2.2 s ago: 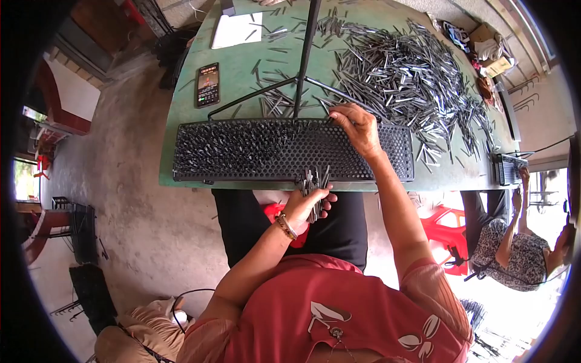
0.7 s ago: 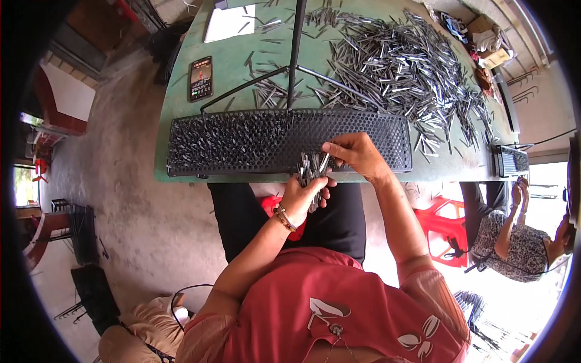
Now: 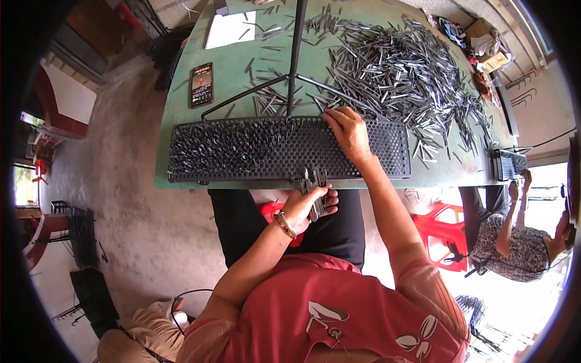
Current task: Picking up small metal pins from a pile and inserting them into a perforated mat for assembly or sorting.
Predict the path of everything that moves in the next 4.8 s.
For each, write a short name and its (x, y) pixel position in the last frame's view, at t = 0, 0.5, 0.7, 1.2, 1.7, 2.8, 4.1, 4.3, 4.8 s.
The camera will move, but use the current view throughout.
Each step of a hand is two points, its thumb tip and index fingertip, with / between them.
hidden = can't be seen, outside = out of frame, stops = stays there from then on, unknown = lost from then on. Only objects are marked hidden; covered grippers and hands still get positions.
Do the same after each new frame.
left hand: (324, 186)/(329, 186) (323, 180)/(327, 178) (324, 180)/(328, 177) (326, 187)/(330, 187) (328, 189)/(332, 189) (331, 193)/(334, 193) (328, 183)/(333, 177) (334, 188)/(338, 182) (336, 180)/(339, 178)
right hand: (329, 118)/(330, 111) (324, 166)/(325, 165) (330, 159)/(329, 158) (348, 114)/(348, 108) (341, 120)/(341, 115) (327, 122)/(328, 115) (332, 164)/(331, 165) (336, 167)/(334, 169) (361, 116)/(361, 115)

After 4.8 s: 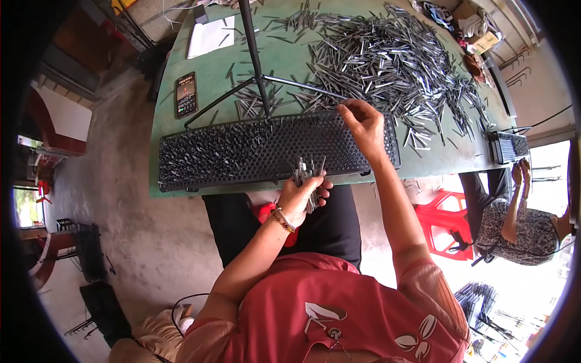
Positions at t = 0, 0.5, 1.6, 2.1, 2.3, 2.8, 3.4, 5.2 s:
bundle of metal pins: (309, 183) (311, 187) (310, 189) (313, 185) (319, 188) (317, 190) (316, 191) (320, 187)
left hand: (320, 177)/(324, 175) (323, 183)/(327, 182) (322, 184)/(326, 181) (327, 185)/(330, 178) (332, 189)/(336, 180) (329, 187)/(335, 184) (329, 188)/(335, 185) (334, 184)/(339, 181)
right hand: (341, 109)/(341, 108) (335, 113)/(338, 106) (333, 116)/(332, 105) (326, 163)/(327, 165) (330, 163)/(330, 166) (345, 111)/(347, 106) (344, 113)/(344, 107) (364, 112)/(362, 110)

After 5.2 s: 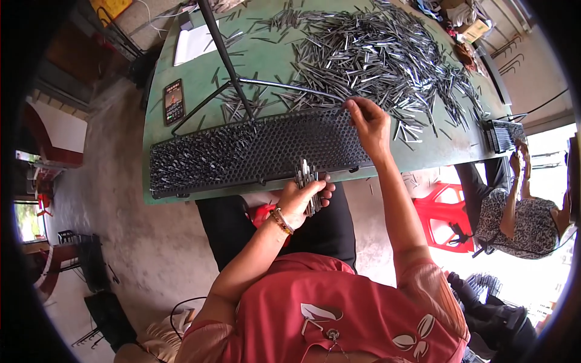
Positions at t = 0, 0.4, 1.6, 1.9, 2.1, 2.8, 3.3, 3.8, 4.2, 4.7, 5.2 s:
bundle of metal pins: (308, 186) (309, 189) (312, 192) (312, 193) (313, 193) (312, 189) (313, 190) (312, 184) (315, 176) (316, 181) (318, 186)
right hand: (348, 107)/(347, 105) (343, 103)/(342, 99) (337, 110)/(336, 103) (337, 110)/(336, 104) (336, 112)/(335, 105) (338, 108)/(337, 102) (334, 112)/(335, 105) (328, 167)/(328, 166) (352, 120)/(347, 122) (348, 104)/(348, 99) (346, 110)/(346, 103)

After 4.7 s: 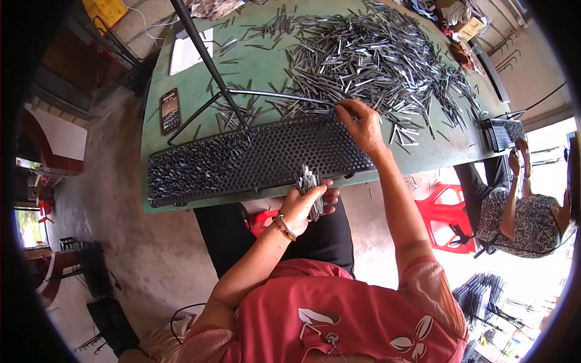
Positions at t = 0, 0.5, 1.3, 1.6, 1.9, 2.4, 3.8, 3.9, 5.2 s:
bundle of metal pins: (310, 188) (312, 194) (313, 194) (312, 190) (315, 188) (319, 193) (322, 190) (322, 189) (327, 191)
right hand: (341, 110)/(341, 105) (339, 116)/(339, 109) (338, 118)/(340, 113) (329, 157)/(333, 155) (342, 148)/(338, 150) (347, 114)/(347, 106) (346, 119)/(346, 111) (348, 120)/(350, 115) (356, 113)/(356, 105)

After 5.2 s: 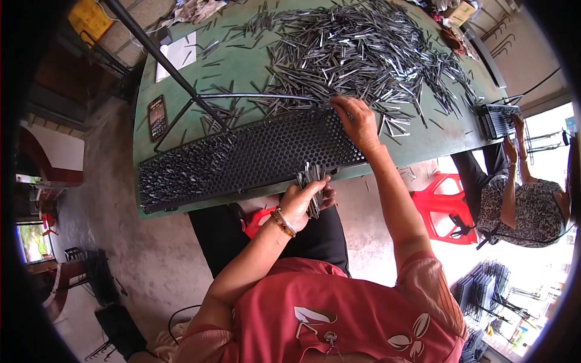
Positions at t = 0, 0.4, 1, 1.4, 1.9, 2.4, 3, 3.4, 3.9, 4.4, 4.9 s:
bundle of metal pins: (311, 188) (309, 184) (310, 180) (318, 181) (320, 181) (321, 173) (318, 165) (313, 171) (317, 175) stops
left hand: (323, 180)/(328, 179) (324, 178)/(327, 175) (325, 172)/(329, 169) (329, 171)/(335, 170) (331, 176)/(337, 173) (333, 167)/(339, 162) (329, 159)/(337, 158) (324, 163)/(333, 164) (328, 168)/(336, 170) stops
right hand: (338, 106)/(337, 98) (337, 111)/(333, 102) (325, 161)/(326, 156) (355, 103)/(352, 97) (338, 112)/(338, 103) (340, 147)/(339, 149) (346, 140)/(345, 142) (363, 103)/(363, 98) (352, 103)/(352, 95) (347, 110)/(347, 102) (351, 107)/(352, 101)

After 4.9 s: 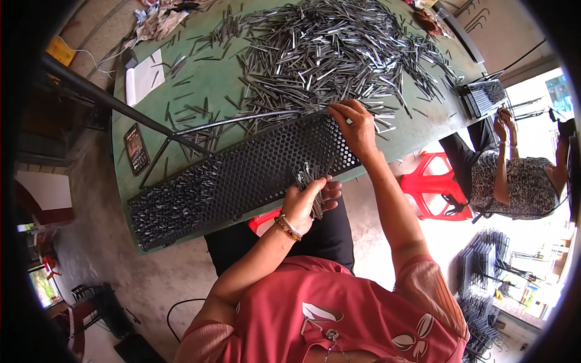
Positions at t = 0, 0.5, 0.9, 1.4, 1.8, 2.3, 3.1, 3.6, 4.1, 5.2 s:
bundle of metal pins: (310, 189) (310, 178) (319, 187) (318, 187) (317, 185) (312, 183) (314, 188) (319, 192) stops
left hand: (322, 180)/(330, 180) (322, 168)/(329, 167) (332, 183)/(341, 181) (330, 178)/(339, 177) (329, 176)/(336, 174) (324, 170)/(331, 168) (327, 176)/(334, 174) (332, 182)/(340, 182) (335, 185)/(342, 185) (330, 188)/(339, 185)
right hand: (335, 112)/(335, 106) (332, 150)/(330, 146) (343, 107)/(343, 99) (335, 149)/(337, 148) (336, 160)/(333, 162) (344, 141)/(341, 138) (341, 112)/(340, 104) (339, 119)/(338, 107) (341, 114)/(339, 108) (356, 108)/(350, 100)

